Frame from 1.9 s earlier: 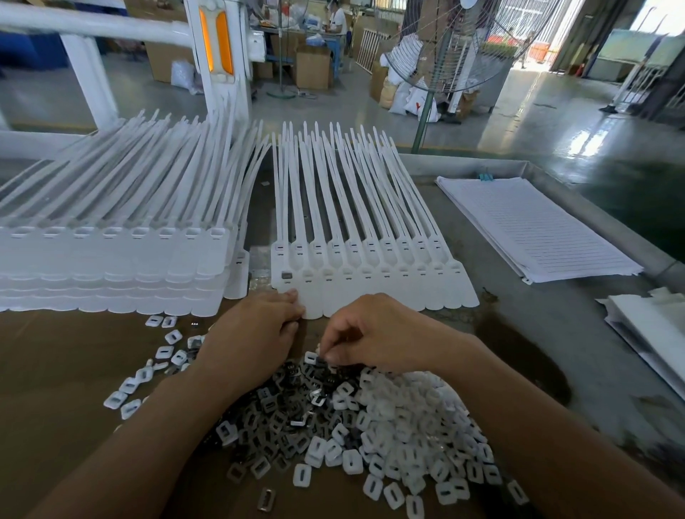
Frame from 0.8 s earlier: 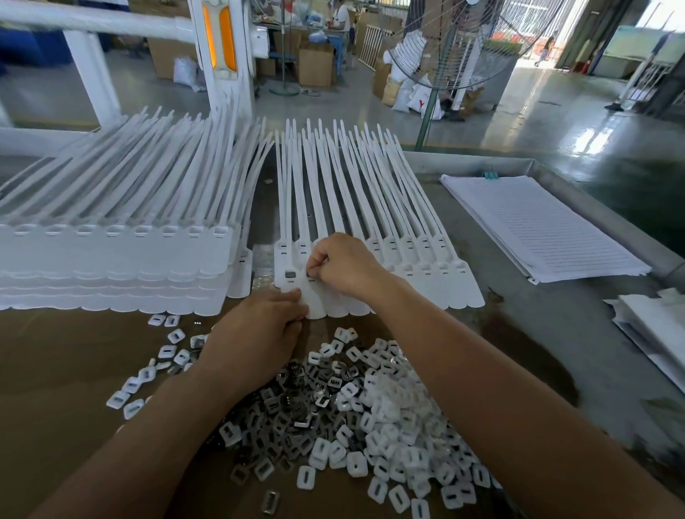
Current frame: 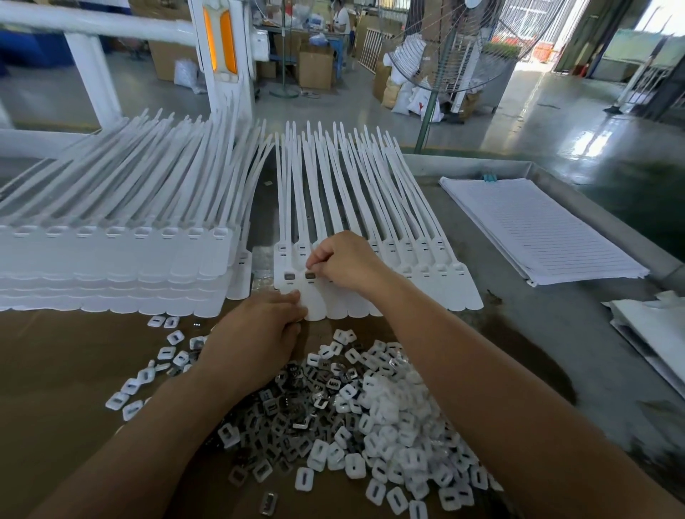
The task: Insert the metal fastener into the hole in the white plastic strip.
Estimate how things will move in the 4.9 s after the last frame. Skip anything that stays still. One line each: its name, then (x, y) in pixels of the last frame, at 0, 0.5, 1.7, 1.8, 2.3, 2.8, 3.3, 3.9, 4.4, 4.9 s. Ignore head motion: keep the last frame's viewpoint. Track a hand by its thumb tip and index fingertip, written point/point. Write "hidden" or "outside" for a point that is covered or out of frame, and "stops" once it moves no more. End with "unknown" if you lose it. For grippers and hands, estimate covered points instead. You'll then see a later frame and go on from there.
small metal fastener: hidden hidden (354, 257) (350, 256) (331, 265) (327, 271) stops
right hand: (312, 263)/(305, 264) (317, 358)/(308, 350) (338, 263)/(337, 270) (337, 261)/(335, 266) (331, 264)/(324, 256) (327, 267)/(319, 268) (328, 269)/(322, 269) (317, 346)/(310, 337) (317, 365)/(308, 356) (316, 347)/(307, 346)

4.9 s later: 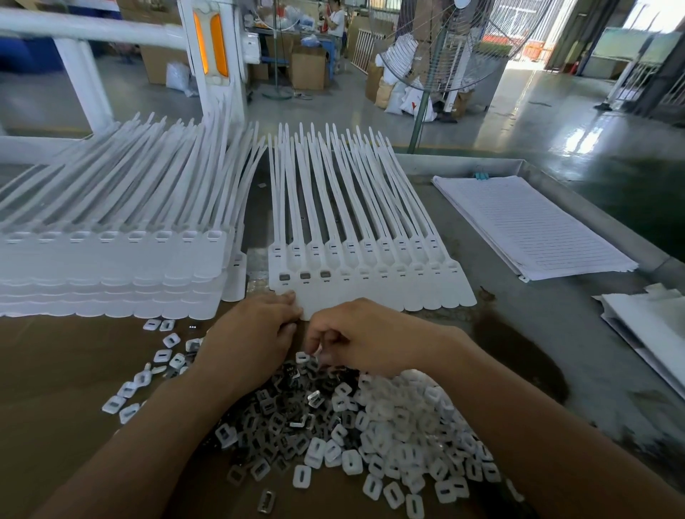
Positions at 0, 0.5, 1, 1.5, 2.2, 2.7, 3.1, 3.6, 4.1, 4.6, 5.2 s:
small metal fastener: hidden (318, 362) (344, 274) stops
small metal fastener: hidden hidden hidden hidden hidden hidden hidden hidden (320, 333) (364, 270) (364, 272)
left hand: (298, 311)/(314, 294) (296, 311)/(312, 292) (293, 314)/(306, 307) (290, 318)/(302, 313) (293, 319)/(307, 303) (294, 317)/(311, 304) (297, 313)/(315, 296) (297, 311)/(315, 294) (297, 311)/(317, 294) (295, 313)/(313, 296) (295, 314)/(312, 301)
right hand: (312, 353)/(303, 352) (315, 359)/(309, 360) (343, 275)/(335, 275) (346, 268)/(332, 271) (345, 270)/(334, 269) (353, 272)/(339, 267) (315, 348)/(305, 343) (313, 362)/(300, 355) (320, 325)/(317, 332) (368, 262)/(356, 265) (362, 267)/(358, 264)

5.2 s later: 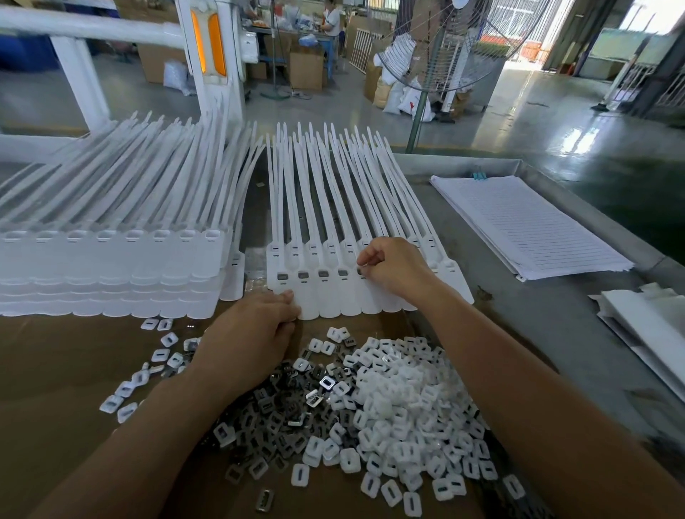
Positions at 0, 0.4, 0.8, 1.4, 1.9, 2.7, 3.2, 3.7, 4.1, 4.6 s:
small metal fastener: hidden hidden hidden hidden hidden hidden hidden hidden (330, 350) (405, 262)
right hand: (359, 266)/(356, 262) (358, 265)/(354, 262) (332, 303)/(329, 300) (313, 376)/(297, 359) (314, 357)/(310, 358) (316, 337)/(311, 345) (324, 339)/(322, 355) (313, 365)/(306, 356) (324, 347)/(321, 346) (400, 263)/(398, 259)

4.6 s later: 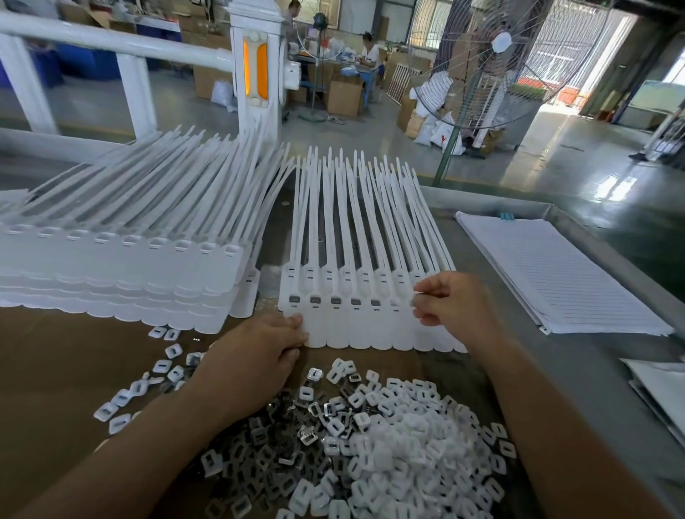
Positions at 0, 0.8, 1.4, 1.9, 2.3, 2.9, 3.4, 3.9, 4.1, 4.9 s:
small metal fastener: (417, 294) (394, 302) stops
small metal fastener: hidden hidden hidden hidden hidden hidden (356, 324) (413, 295) (412, 301) (412, 301)
right hand: (412, 294)/(410, 291) (392, 294)/(388, 292) (389, 298)/(381, 294) (315, 388)/(304, 384) (311, 388)/(303, 386) (321, 382)/(317, 377) (355, 322)/(344, 322) (417, 286)/(407, 292) (417, 291)/(410, 302) (396, 289)/(386, 287)

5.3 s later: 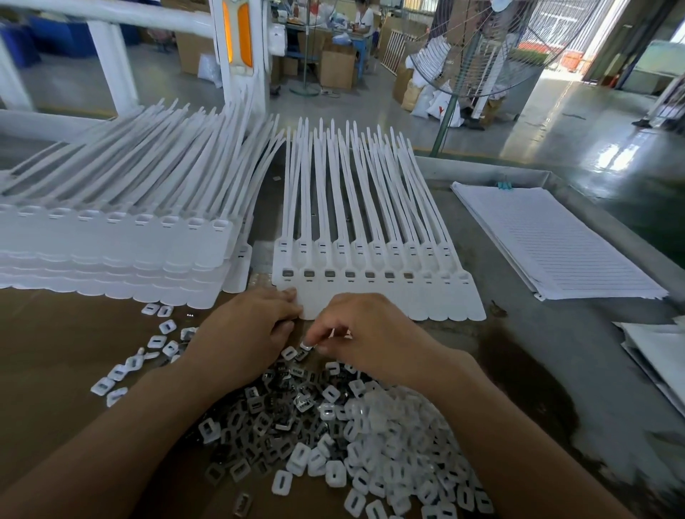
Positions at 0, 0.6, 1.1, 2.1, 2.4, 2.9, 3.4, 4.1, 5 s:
small metal fastener: hidden (299, 343) (388, 276) (425, 274) stops
right hand: (313, 342)/(296, 338) (301, 341)/(301, 348) (385, 276)/(383, 273) (427, 268)/(425, 265) (427, 269)/(423, 268) (371, 308)/(368, 304) (343, 348)/(335, 338) (345, 325)/(349, 335) (359, 301)/(360, 304)

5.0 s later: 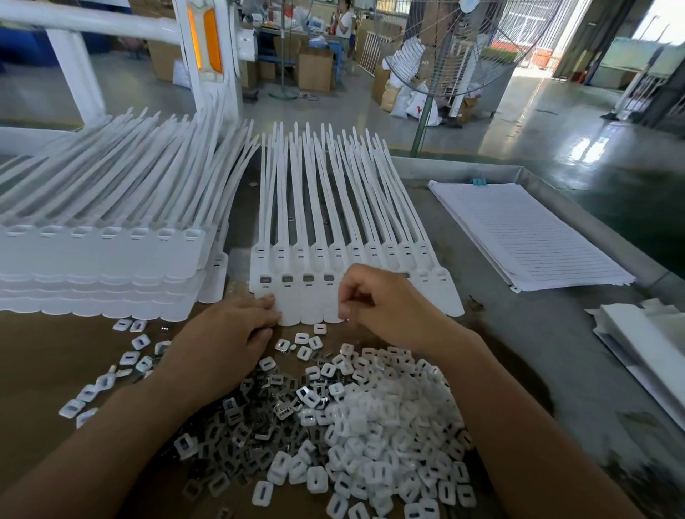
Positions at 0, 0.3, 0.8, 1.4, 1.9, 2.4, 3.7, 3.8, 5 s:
small metal fastener: (342, 316) (398, 257) (425, 267) (423, 273) stops
small metal fastener: hidden hidden hidden hidden hidden hidden (320, 335) (337, 309) (437, 270)
right hand: (338, 304)/(338, 308) (394, 256)/(394, 255) (422, 263)/(421, 257) (420, 268)/(421, 266) (427, 265)/(421, 261) (309, 340)/(303, 335) (326, 328)/(317, 335) (337, 305)/(328, 312) (434, 266)/(434, 262)

